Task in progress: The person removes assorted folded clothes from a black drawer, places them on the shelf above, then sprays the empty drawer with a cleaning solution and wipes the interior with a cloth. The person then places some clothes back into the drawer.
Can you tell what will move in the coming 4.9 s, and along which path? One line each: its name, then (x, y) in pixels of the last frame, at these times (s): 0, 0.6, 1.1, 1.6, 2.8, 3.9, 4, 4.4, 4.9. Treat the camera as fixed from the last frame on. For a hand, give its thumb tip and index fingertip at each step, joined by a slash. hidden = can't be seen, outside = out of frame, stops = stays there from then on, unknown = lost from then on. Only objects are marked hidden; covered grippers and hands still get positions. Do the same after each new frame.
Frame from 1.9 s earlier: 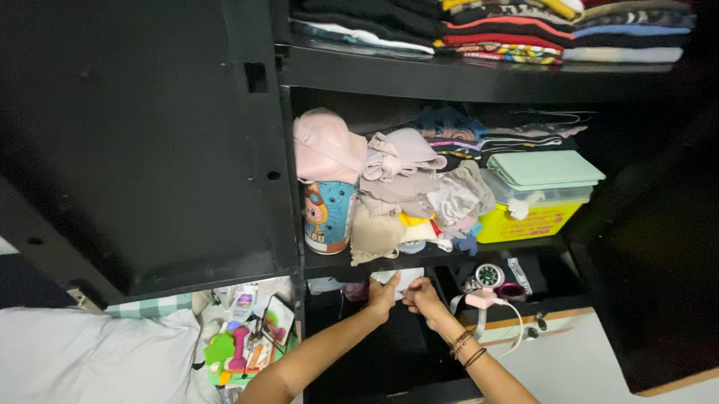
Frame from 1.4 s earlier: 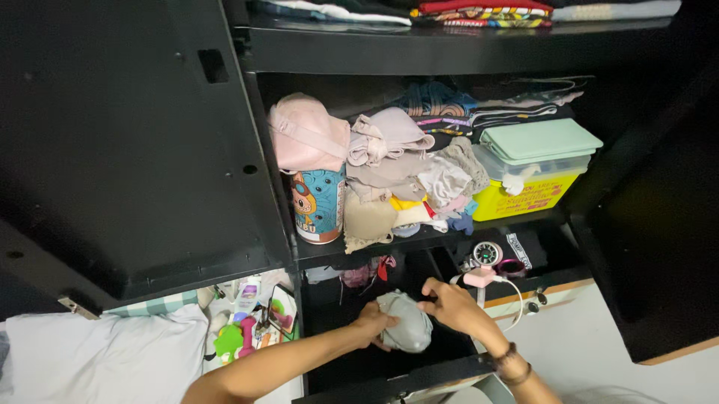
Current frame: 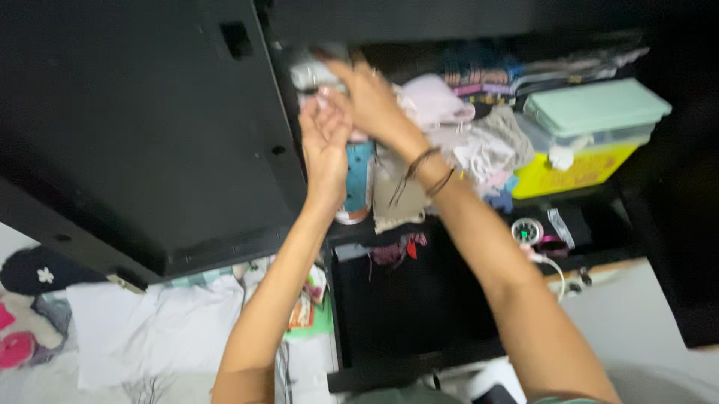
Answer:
black folded bra: hidden hidden hidden (387, 261) (429, 282) (665, 82) (629, 88) (571, 95) (563, 94)
gray folded bra: hidden hidden hidden hidden (386, 312) (533, 89) (512, 119) (522, 146) (487, 111)
left hand: (344, 117)/(316, 94) (345, 174)/(319, 146) (372, 262)/(369, 250) (370, 259)/(341, 250) (387, 295)/(392, 260) (515, 92)/(506, 61) (509, 110)/(502, 84) (518, 126)/(527, 115) (515, 156)/(522, 117)
right hand: (321, 97)/(319, 55) (387, 272)/(391, 268) (394, 229)/(389, 228) (407, 257)/(411, 249) (456, 283)/(439, 267) (684, 104)/(675, 82) (654, 100)/(647, 85) (584, 92)/(593, 91) (572, 121)/(591, 115)

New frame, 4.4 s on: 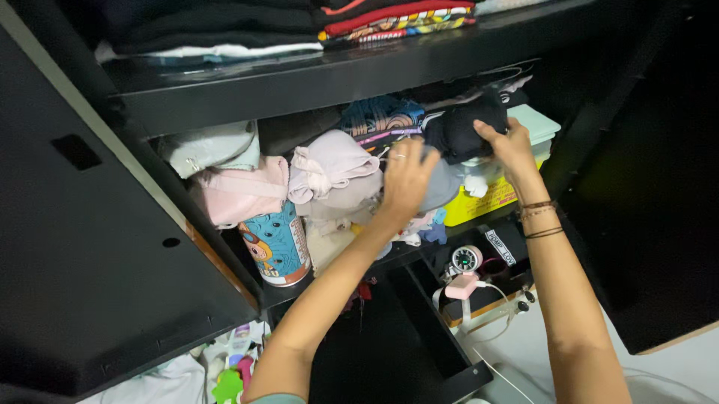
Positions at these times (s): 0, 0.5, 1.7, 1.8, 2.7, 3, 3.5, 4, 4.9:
gray folded bra: (434, 183) (393, 155) (402, 188) stops
bundle of assorted colored bras: (358, 294) (358, 294) (346, 306) (345, 305) (361, 339) (365, 348) (368, 362) (367, 359) (444, 158)
left hand: (427, 164)/(431, 153) (432, 192)/(429, 155) (330, 276)/(306, 263) (327, 278)/(304, 266) (359, 346)/(326, 329) (359, 344)/(328, 327) (362, 351)/(348, 336) (354, 352)/(338, 325) (409, 193)/(397, 134)
right hand: (477, 124)/(487, 120) (470, 154)/(486, 145) (355, 282)/(356, 268) (353, 279)/(356, 261) (375, 329)/(381, 283) (381, 339)/(387, 290) (386, 345)/(397, 300) (390, 341)/(400, 305) (467, 191)/(530, 145)

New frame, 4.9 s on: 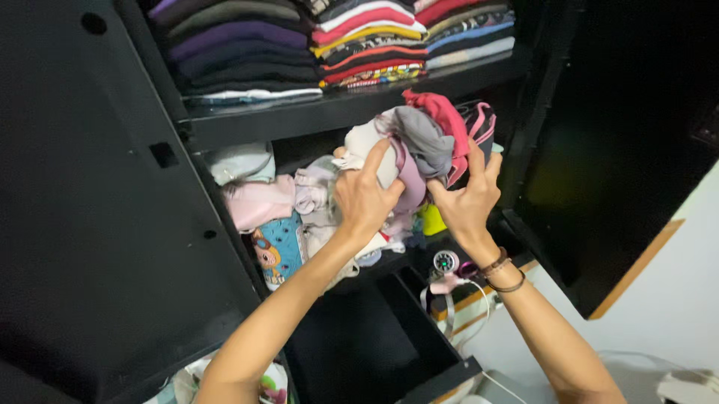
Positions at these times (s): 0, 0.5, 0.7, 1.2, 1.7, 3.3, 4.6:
bundle of assorted colored bras: (416, 151) (426, 155) (419, 151) (408, 155) (409, 169) (415, 171) (415, 171)
left hand: (396, 181)/(385, 139) (412, 189)/(403, 155) (421, 179)/(393, 139) (406, 160)/(374, 146) (410, 163)/(393, 137) (416, 217)/(406, 184) outside
right hand: (434, 175)/(464, 138) (430, 182)/(457, 157) (427, 178)/(449, 152) (414, 163)/(427, 143) (408, 141)/(413, 122) unknown

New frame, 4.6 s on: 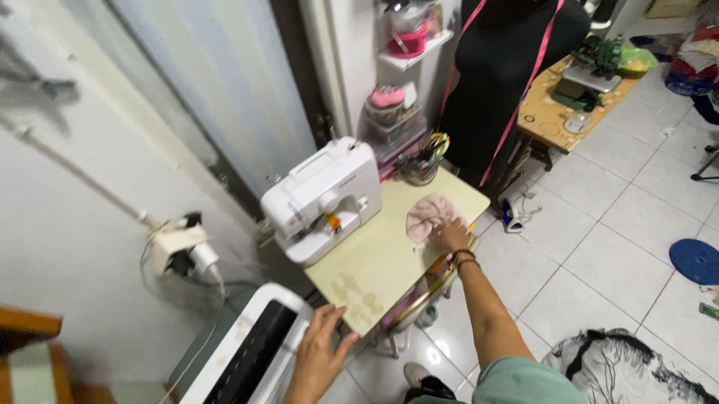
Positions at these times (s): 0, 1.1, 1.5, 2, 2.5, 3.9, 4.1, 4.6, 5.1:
pale pink wiping cloth: (429, 218) (536, 292) (562, 262) (553, 224) (479, 192) outside outside outside outside
clear spray bottle with black trigger: (577, 120) (577, 120) (577, 120) (649, 154) (652, 167) outside outside outside outside
left hand: (356, 336)/(343, 309) (522, 303)/(513, 275) (528, 254)/(524, 243) (517, 225)/(512, 217) (428, 208)/(442, 190) outside outside outside outside
right hand: (432, 233)/(436, 229) (564, 241)/(562, 235) (546, 195)/(563, 187) (599, 179)/(613, 174) (569, 193)/(570, 191) outside outside outside outside

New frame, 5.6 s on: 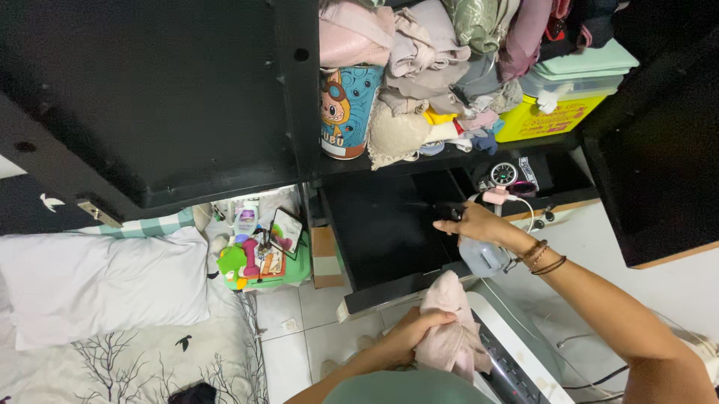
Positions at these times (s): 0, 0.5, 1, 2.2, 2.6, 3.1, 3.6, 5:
pale pink wiping cloth: (449, 328) (456, 317) (439, 267) (440, 236) (388, 203) (378, 205) (378, 205) (368, 208)
clear spray bottle with black trigger: (479, 247) (487, 273) (562, 212) (528, 182) stops
left hand: (451, 314)/(458, 313) (451, 308)/(458, 302) (427, 259)/(433, 260) (449, 238)/(430, 220) (348, 255)/(324, 235) (345, 260)/(322, 245) (345, 261)/(325, 249) (358, 261)/(332, 240)
right hand: (436, 226)/(447, 227) (442, 261)/(442, 244) (569, 181)/(575, 167) (452, 254)/(440, 226) (388, 206)/(378, 189) (357, 265)/(350, 262) (357, 269)/(356, 267) (359, 219)/(358, 209)

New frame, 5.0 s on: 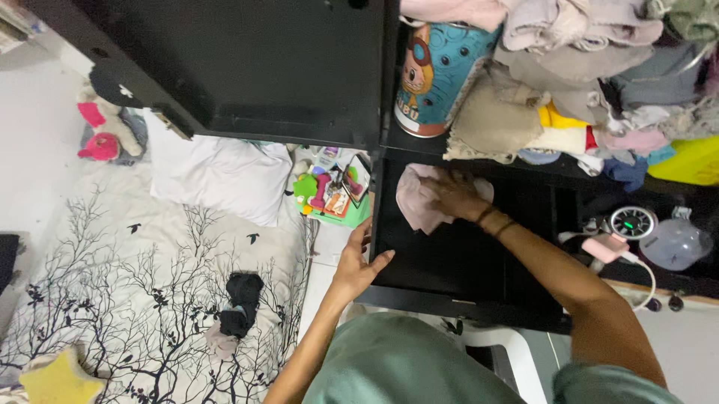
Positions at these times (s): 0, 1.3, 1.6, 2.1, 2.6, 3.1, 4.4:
pale pink wiping cloth: (430, 196) (429, 213) (454, 194) (435, 215) (477, 218) (471, 234) (466, 207)
left hand: (387, 255)/(371, 221) (457, 334)/(427, 298) (464, 332)/(432, 296) (457, 299)/(446, 258) (434, 342)/(421, 311) (434, 331)/(421, 303) (423, 318)/(422, 305)
right hand: (417, 203)/(422, 190) (419, 227)/(420, 212) (427, 205)/(433, 191) (419, 222)/(422, 203) (457, 214)/(463, 202) (456, 239)/(463, 227) (432, 202)/(437, 194)

